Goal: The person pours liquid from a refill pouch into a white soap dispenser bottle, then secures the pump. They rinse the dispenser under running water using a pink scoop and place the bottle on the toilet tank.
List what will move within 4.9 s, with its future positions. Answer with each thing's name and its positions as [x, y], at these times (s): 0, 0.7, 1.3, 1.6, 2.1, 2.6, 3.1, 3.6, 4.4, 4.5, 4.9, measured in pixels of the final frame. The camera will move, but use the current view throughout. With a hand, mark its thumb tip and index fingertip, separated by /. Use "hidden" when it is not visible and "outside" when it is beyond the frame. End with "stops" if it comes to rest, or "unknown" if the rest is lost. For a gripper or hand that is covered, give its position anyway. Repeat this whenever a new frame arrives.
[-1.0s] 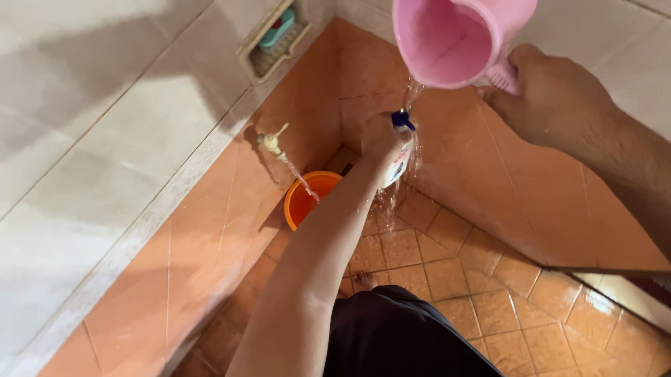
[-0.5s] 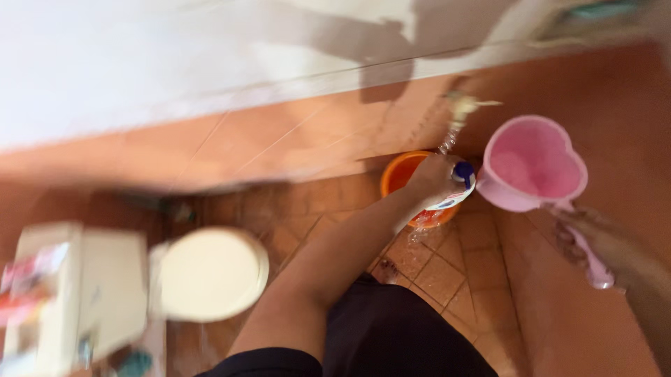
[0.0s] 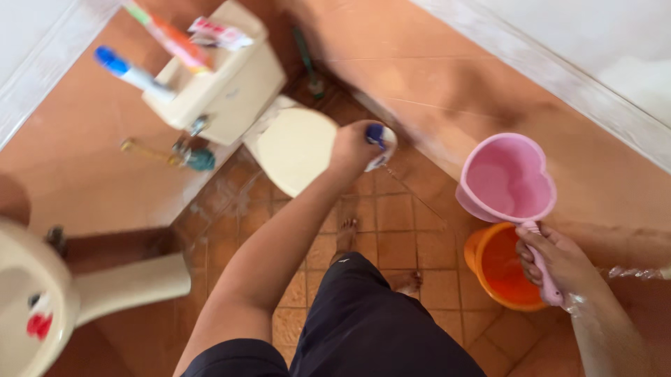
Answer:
pink heart-shaped water scoop: [507, 182] [358, 109] [369, 116] [372, 119] [376, 123] [417, 150] [460, 254] [506, 271] [511, 257] stops
white soap dispenser bottle with navy pump: [380, 147] [179, 107] [179, 70] [174, 60] [168, 67] [163, 65] [163, 65] hidden hidden hidden hidden
left hand: [386, 145]/[379, 127] [156, 81]/[141, 82] [158, 50]/[151, 55] [148, 43]/[144, 48] [137, 44]/[127, 39] [205, 39]/[199, 19] [407, 193]/[415, 186] [510, 261]/[520, 253] outside outside outside
right hand: [523, 231]/[521, 236] [310, 118]/[314, 123] [305, 110]/[309, 116] [304, 110]/[310, 117] [315, 115]/[320, 121] [375, 142]/[376, 151] [476, 254]/[463, 257] [552, 301]/[535, 295] outside/[575, 370] outside outside

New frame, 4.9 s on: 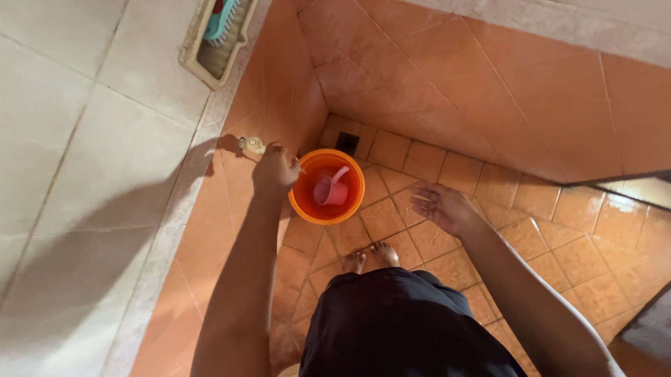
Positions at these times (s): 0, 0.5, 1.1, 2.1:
left hand: [295, 159]/[286, 156] [354, 208]/[355, 210] [517, 264]/[531, 224] [645, 292]/[663, 284]
right hand: [433, 185]/[419, 185] [469, 256]/[472, 256] [579, 347]/[609, 323] outside

